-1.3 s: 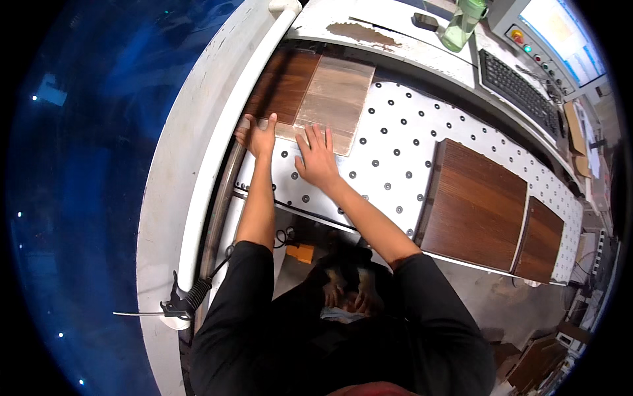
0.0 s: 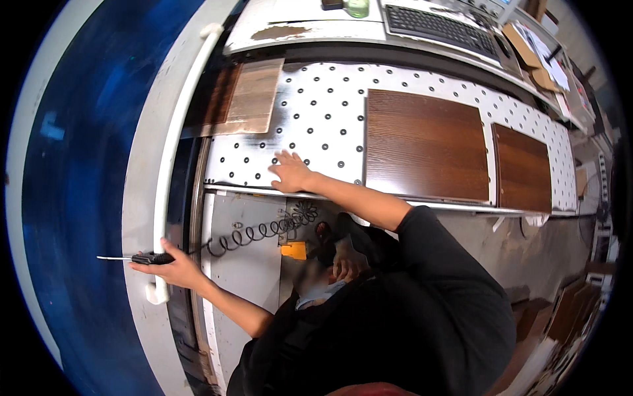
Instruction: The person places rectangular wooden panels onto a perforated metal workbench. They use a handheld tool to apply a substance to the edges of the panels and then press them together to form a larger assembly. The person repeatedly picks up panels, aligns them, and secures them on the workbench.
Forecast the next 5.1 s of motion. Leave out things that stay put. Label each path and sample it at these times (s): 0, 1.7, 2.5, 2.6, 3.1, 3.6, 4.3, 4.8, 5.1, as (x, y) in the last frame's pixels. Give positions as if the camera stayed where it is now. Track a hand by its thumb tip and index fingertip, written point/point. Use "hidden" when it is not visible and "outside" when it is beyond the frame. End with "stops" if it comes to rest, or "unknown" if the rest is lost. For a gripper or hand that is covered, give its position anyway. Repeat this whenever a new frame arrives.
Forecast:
black air blow gun with coiled hose: (150, 258) (362, 214) (355, 238) (352, 239) (348, 246) (406, 275) (328, 194) (284, 241) (295, 267)
left hand: (156, 244)/(132, 260) (384, 222)/(387, 215) (370, 257)/(383, 250) (369, 260)/(381, 253) (364, 266)/(378, 261) (405, 295)/(412, 299) (359, 203)/(339, 161) (204, 161)/(228, 152) (273, 148)/(285, 151)
right hand: (274, 184)/(271, 166) (477, 160)/(484, 151) (476, 158)/(483, 150) (475, 158)/(482, 149) (474, 157)/(481, 149) (476, 158)/(483, 150) (338, 220)/(344, 178) (308, 262)/(309, 262) (305, 278)/(311, 271)

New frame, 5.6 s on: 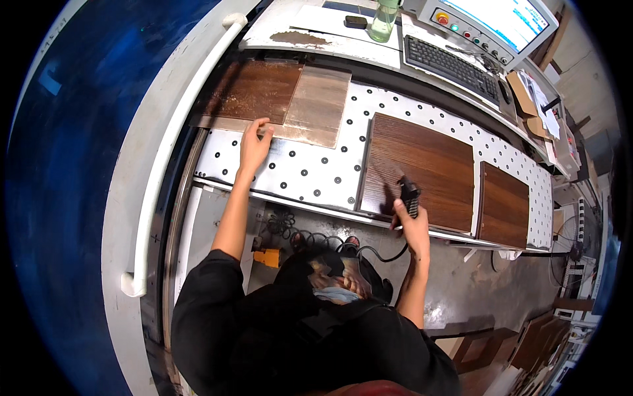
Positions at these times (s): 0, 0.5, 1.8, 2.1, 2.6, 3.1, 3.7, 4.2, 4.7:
black air blow gun with coiled hose: (408, 195) (364, 213) (316, 227) (278, 229) (216, 166) (261, 203) (132, 259) (135, 264) (135, 264)
dark brown wooden panel: (251, 91) (252, 94) (286, 151) (286, 151) (286, 148) (285, 147) (284, 150) (287, 149) (310, 155)
left hand: (271, 128)/(266, 120) (283, 123)/(275, 109) (334, 233)/(337, 243) (284, 233)/(289, 237) (224, 161)/(229, 175) (268, 204)/(266, 214) (133, 245)/(113, 256) (227, 155)/(211, 142) (239, 152)/(231, 153)
right hand: (395, 200)/(394, 216) (353, 223)/(361, 226) (419, 173)/(417, 172) (370, 170)/(367, 168) (312, 202)/(321, 181) (312, 203)/(322, 180) (326, 216)/(330, 197) (315, 220)/(332, 196) (339, 223)/(342, 208)

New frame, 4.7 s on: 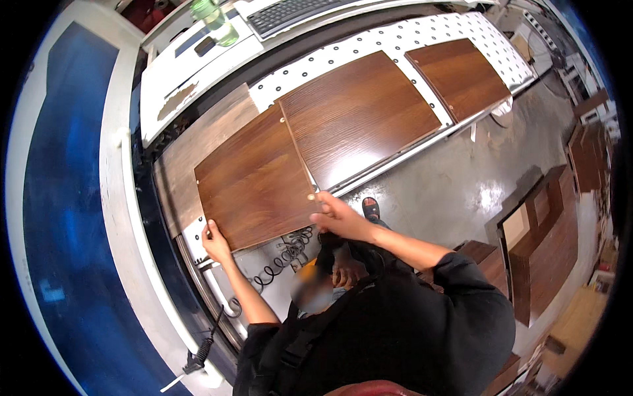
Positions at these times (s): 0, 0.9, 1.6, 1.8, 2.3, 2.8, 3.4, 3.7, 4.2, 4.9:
light wood-grain board: (203, 144) (203, 144) (203, 144) (203, 144) (203, 144) (216, 158) (196, 166) (188, 174) (184, 175) (210, 172)
dark brown wooden panel: (254, 181) (437, 97) (461, 79) (460, 79) stops
dark brown wooden panel: (358, 117) (358, 117) (358, 117) (358, 117) (358, 117) (358, 117) (351, 113) (337, 118) (255, 144) (180, 175)
left hand: (210, 220)/(208, 224) (334, 189)/(323, 172) (308, 198)/(294, 185) (292, 199)/(278, 188) (278, 202)/(263, 192) (248, 195)/(221, 199) (223, 186)/(197, 198) (206, 201)/(183, 209) (192, 202)/(183, 208) (205, 192)/(190, 207)
right hand: (315, 217)/(310, 201) (459, 131)/(464, 129) (479, 106)/(490, 109) (479, 104)/(489, 109) (479, 104)/(489, 111) (483, 103)/(490, 107) (411, 105)/(418, 91) (399, 110)/(405, 94) (297, 125)/(301, 109) (269, 195)/(261, 184)

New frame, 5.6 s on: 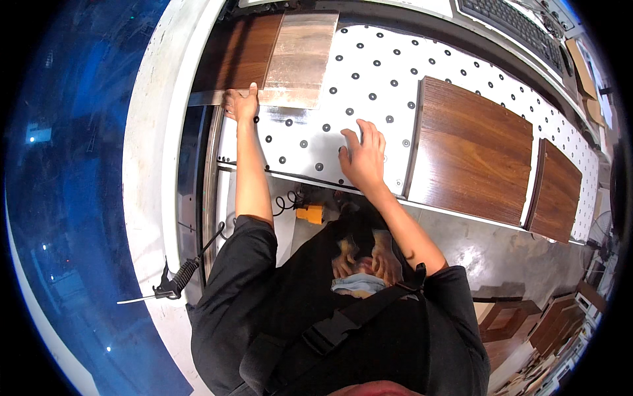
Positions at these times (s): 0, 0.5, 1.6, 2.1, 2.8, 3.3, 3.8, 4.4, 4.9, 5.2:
light wood-grain board: (294, 64) (292, 62) (295, 63) (297, 63) (283, 57) (261, 97) stops
dark brown wooden panel: (240, 53) (241, 56) (236, 62) (236, 62) (235, 56) (211, 94) stops
left hand: (256, 82)/(226, 90) (254, 83)/(226, 89) (245, 91)/(222, 93) (248, 89)/(223, 92) (258, 81)/(230, 86) (307, 139)/(281, 119) (240, 229)/(298, 127) (225, 228)/(291, 132) (279, 183)/(286, 166) (275, 186)/(283, 187)
right hand: (346, 149)/(347, 132) (322, 129)/(330, 100) (264, 114)/(262, 87) (263, 111)/(261, 84) (274, 110)/(271, 88) (342, 181)/(338, 157) stops

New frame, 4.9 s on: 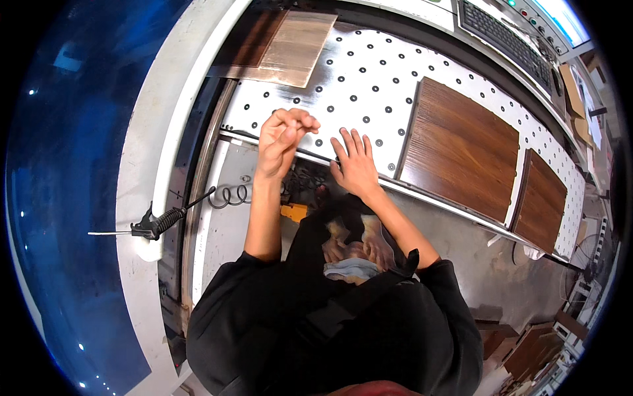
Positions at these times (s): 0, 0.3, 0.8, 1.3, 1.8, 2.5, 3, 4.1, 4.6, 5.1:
black air blow gun with coiled hose: (149, 227) (149, 227) (149, 227) (144, 217) (304, 203) (330, 203) (338, 208) (305, 181) (376, 139) (376, 163)
dark brown wooden panel: (249, 39) (249, 39) (249, 39) (249, 39) (249, 39) (249, 39) (249, 39) (249, 39) (249, 39) (284, 39)
left hand: (287, 130)/(295, 122) (281, 139)/(286, 145) (176, 232)/(200, 212) (155, 201)/(136, 207) (316, 207)/(309, 209) (340, 214)/(334, 211) (347, 223)/(342, 215) (318, 184)/(313, 188) (364, 153)/(344, 112) (307, 78)/(294, 59)
right hand: (334, 162)/(335, 138) (334, 162)/(335, 139) (333, 162)/(335, 139) (331, 163)/(333, 139) (355, 141)/(345, 154) (348, 146)/(348, 160) (340, 150)/(345, 161) (357, 142)/(347, 142) (359, 147)/(357, 148) (371, 175)/(376, 184)

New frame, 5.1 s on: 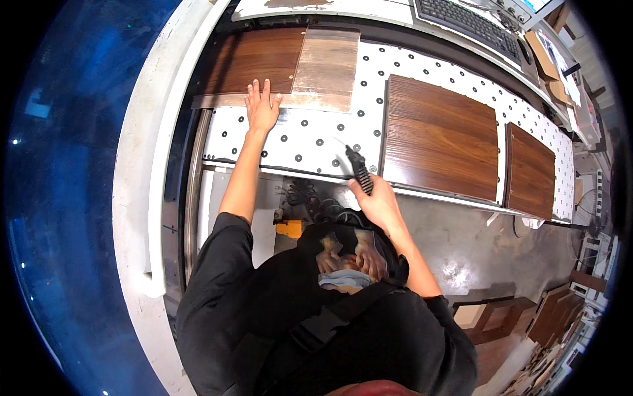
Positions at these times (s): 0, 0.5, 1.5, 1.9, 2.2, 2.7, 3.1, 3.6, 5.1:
black air blow gun with coiled hose: (358, 168) (375, 168) (216, 186) (220, 130) (245, 202) (134, 255) (151, 259) stops
dark brown wooden panel: (252, 61) (266, 87) (278, 120) (287, 117) (281, 121) (281, 121) (283, 120) (287, 118) (532, 183)
left hand: (281, 96)/(265, 79) (304, 138)/(294, 118) (216, 183)/(225, 189) (216, 125)/(227, 131) (244, 194)/(245, 207) (140, 242)/(135, 248) (193, 199)/(171, 190) (228, 132)/(213, 132) (375, 150)/(373, 130)
right hand: (354, 180)/(362, 189) (373, 181)/(381, 186) (328, 166)/(331, 145) (331, 160)/(333, 139) (333, 159)/(332, 140) (334, 160)/(333, 140) (336, 162)/(347, 139) (324, 170)/(342, 149) (509, 210)/(516, 223)

